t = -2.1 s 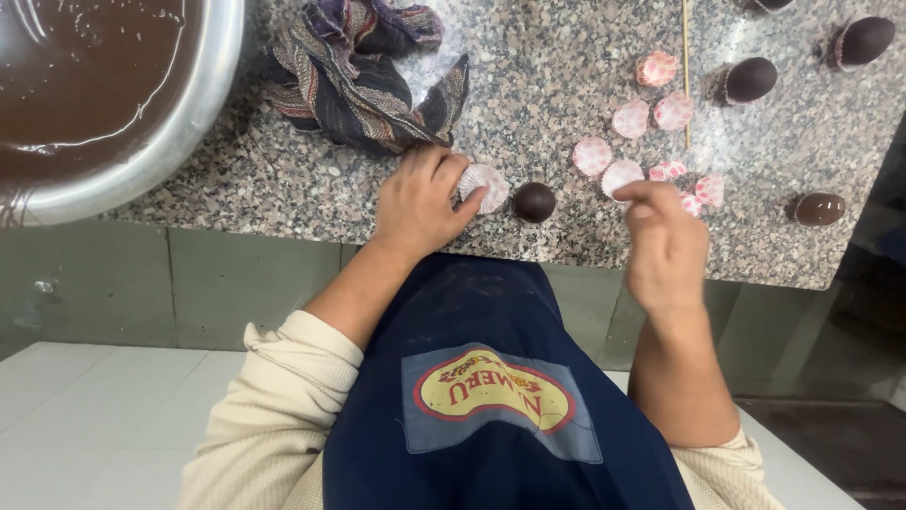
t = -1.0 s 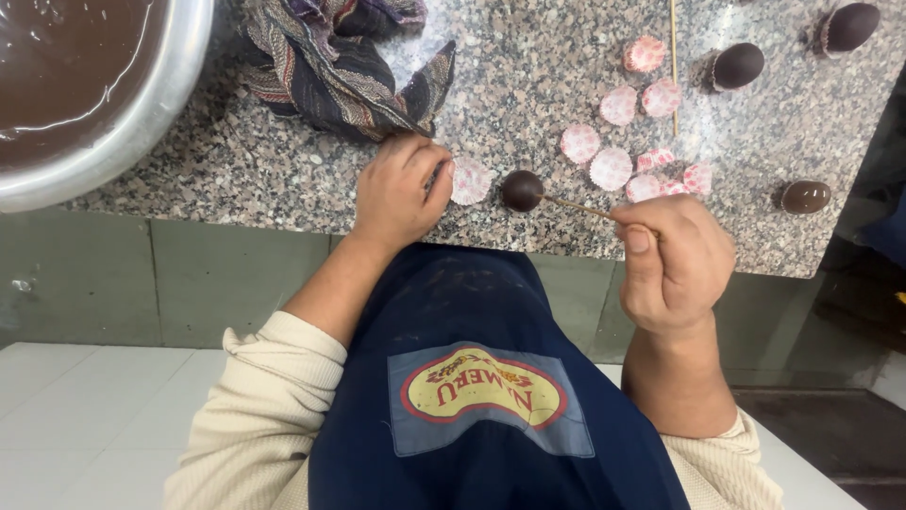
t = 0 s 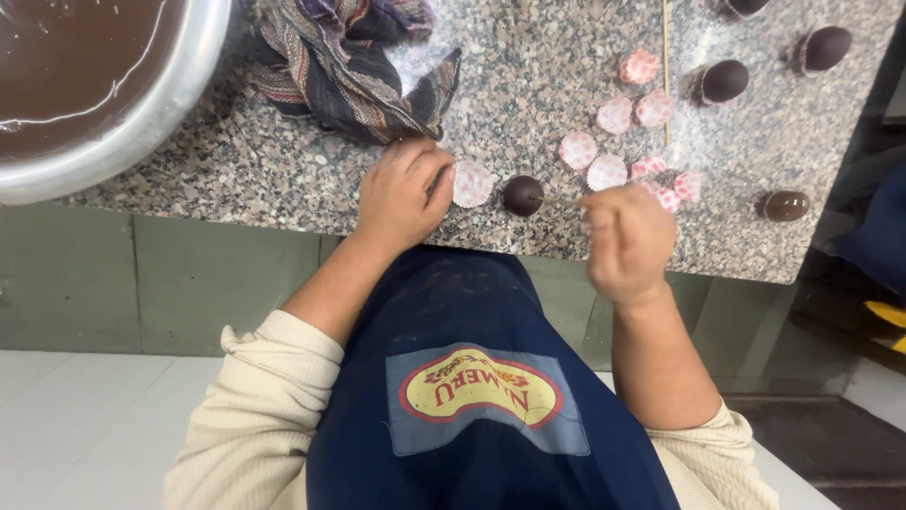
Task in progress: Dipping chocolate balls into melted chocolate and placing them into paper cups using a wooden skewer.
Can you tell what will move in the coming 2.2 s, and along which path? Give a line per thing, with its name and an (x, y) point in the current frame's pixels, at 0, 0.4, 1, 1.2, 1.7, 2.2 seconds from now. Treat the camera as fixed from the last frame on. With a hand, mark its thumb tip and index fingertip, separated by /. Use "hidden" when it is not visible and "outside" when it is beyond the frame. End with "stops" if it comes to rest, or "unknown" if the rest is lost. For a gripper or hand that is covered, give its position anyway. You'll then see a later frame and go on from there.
wooden skewer: (562, 200) (661, 167) outside outside outside outside
chocolate ball: (522, 195) (580, 182) outside outside outside outside
left hand: (450, 173)/(446, 161) (336, 212)/(323, 209) (290, 197)/(268, 178) (282, 210)/(259, 182) (286, 211)/(266, 187) (285, 200)/(263, 173)
right hand: (588, 207)/(583, 208) (788, 137)/(751, 143) outside outside outside outside

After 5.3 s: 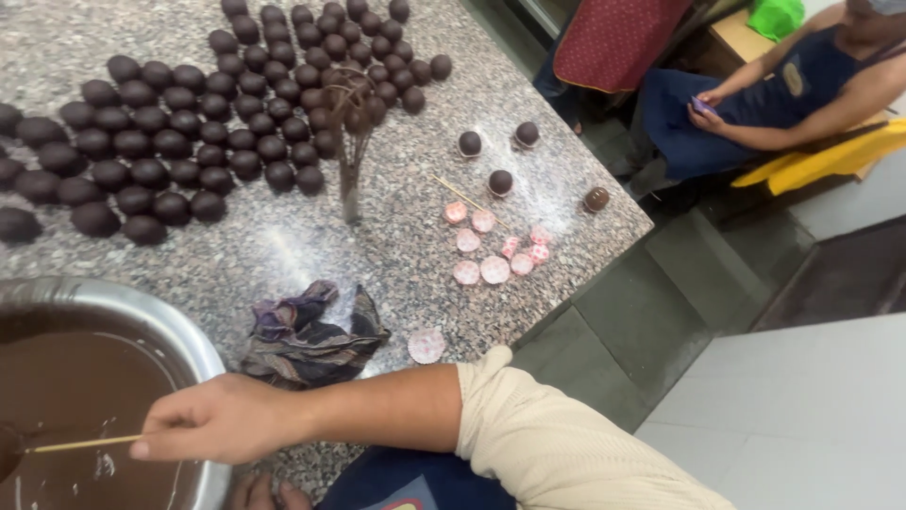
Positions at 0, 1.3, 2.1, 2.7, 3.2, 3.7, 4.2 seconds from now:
wooden skewer: (82, 443) (128, 422) (133, 424) (135, 426) (130, 422) (128, 405) (133, 404)
chocolate ball: (7, 450) (21, 447) (23, 447) (32, 450) (19, 440) (23, 416) (29, 416)
left hand: (279, 482)/(262, 477) outside/(261, 504) stops
right hand: (142, 457)/(170, 464) (190, 414)/(196, 426) (202, 414)/(204, 431) (200, 413)/(193, 431) (195, 410)/(189, 431) (198, 400)/(186, 420) (198, 399)/(189, 419)

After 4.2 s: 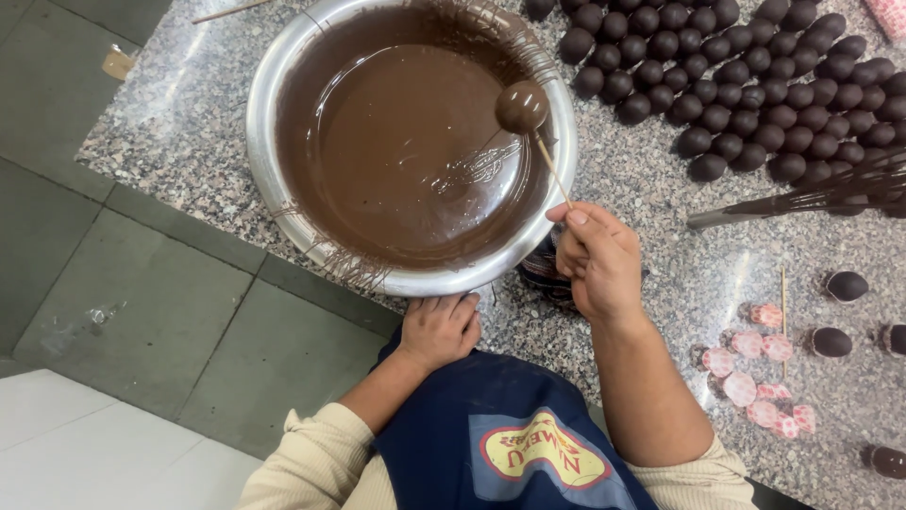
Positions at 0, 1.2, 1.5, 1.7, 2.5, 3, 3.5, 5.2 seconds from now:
chocolate ball: (521, 108) (506, 121) (513, 113) (501, 120) (511, 117) (506, 119) (520, 109) (507, 118)
left hand: (475, 315)/(474, 297) (475, 315)/(474, 297) (475, 315)/(474, 297) (475, 314)/(473, 296) (476, 314)/(475, 296) (476, 315)/(474, 297) (476, 315)/(474, 297) (360, 363)/(351, 357)

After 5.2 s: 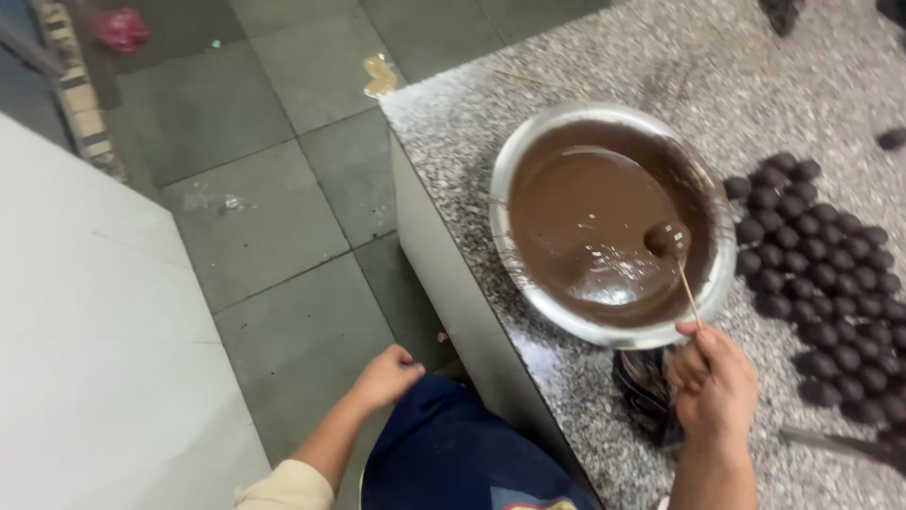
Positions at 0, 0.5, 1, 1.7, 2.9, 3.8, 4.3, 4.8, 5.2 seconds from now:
wooden skewer: (689, 292) (744, 311) (752, 311) (740, 321) (729, 304) (675, 253) (642, 267) (690, 270) (658, 272)
chocolate ball: (667, 239) (736, 257) (741, 255) (727, 262) (715, 245) (655, 195) (620, 215) (688, 204) (645, 212)
right hand: (707, 334)/(683, 329) (754, 354)/(728, 354) (762, 356)/(738, 345) (756, 369)/(733, 359) (745, 355)/(717, 352) (696, 300)/(671, 293) (662, 308)/(640, 305) (689, 318)/(666, 307) (672, 318)/(650, 311)

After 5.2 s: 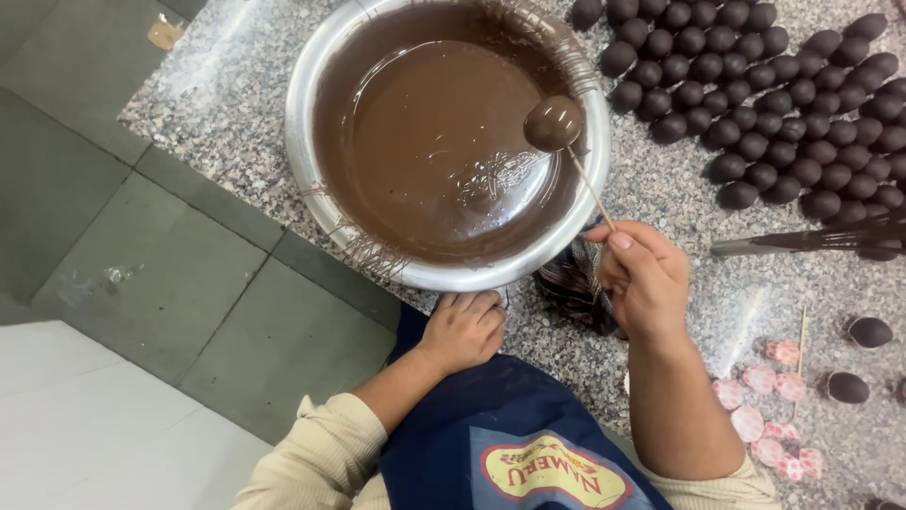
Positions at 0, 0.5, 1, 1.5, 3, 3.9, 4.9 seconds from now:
wooden skewer: (590, 188) (589, 189) (588, 192) (563, 205) (577, 193) (587, 182) (556, 219)
chocolate ball: (553, 123) (559, 122) (553, 125) (527, 156) (545, 142) (567, 113) (536, 148)
right hand: (619, 237)/(595, 235) (602, 241)/(590, 230) (604, 240)/(598, 226) (586, 242)/(579, 235) (609, 234)/(589, 247) (603, 240)/(581, 240) (566, 253)/(537, 264)

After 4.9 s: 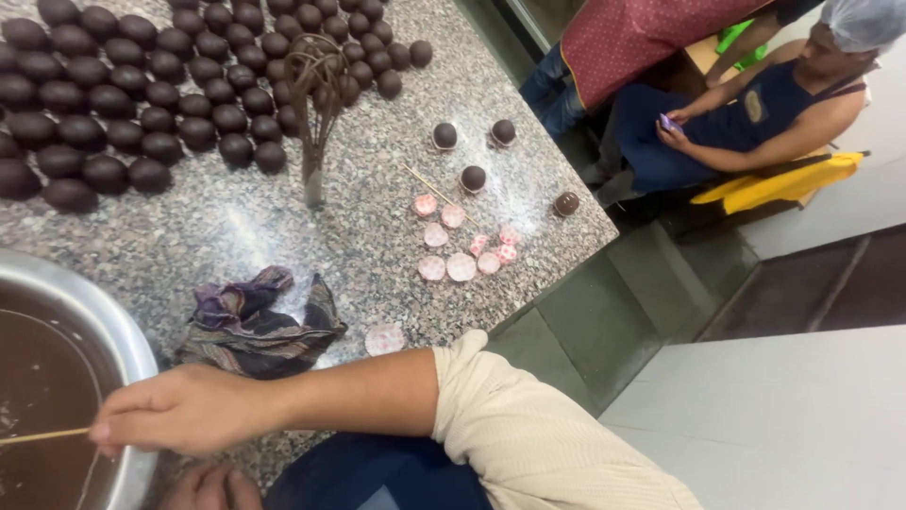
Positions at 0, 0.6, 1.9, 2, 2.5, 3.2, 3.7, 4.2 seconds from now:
wooden skewer: (45, 435) (47, 434) (100, 417) (146, 393) (418, 358) (396, 390) stops
chocolate ball: outside outside outside (30, 395) (360, 342) (349, 377) stops
left hand: (229, 468)/(218, 471) (226, 500)/(211, 500) (226, 485)/(210, 482) (220, 488)/(207, 483) (201, 494)/(182, 485) (216, 473)/(197, 463) stops
right hand: (103, 435)/(115, 460) (135, 417)/(147, 436) (170, 414)/(175, 435) (211, 393)/(215, 414) (454, 369)/(452, 379) (429, 400)/(430, 411) stops

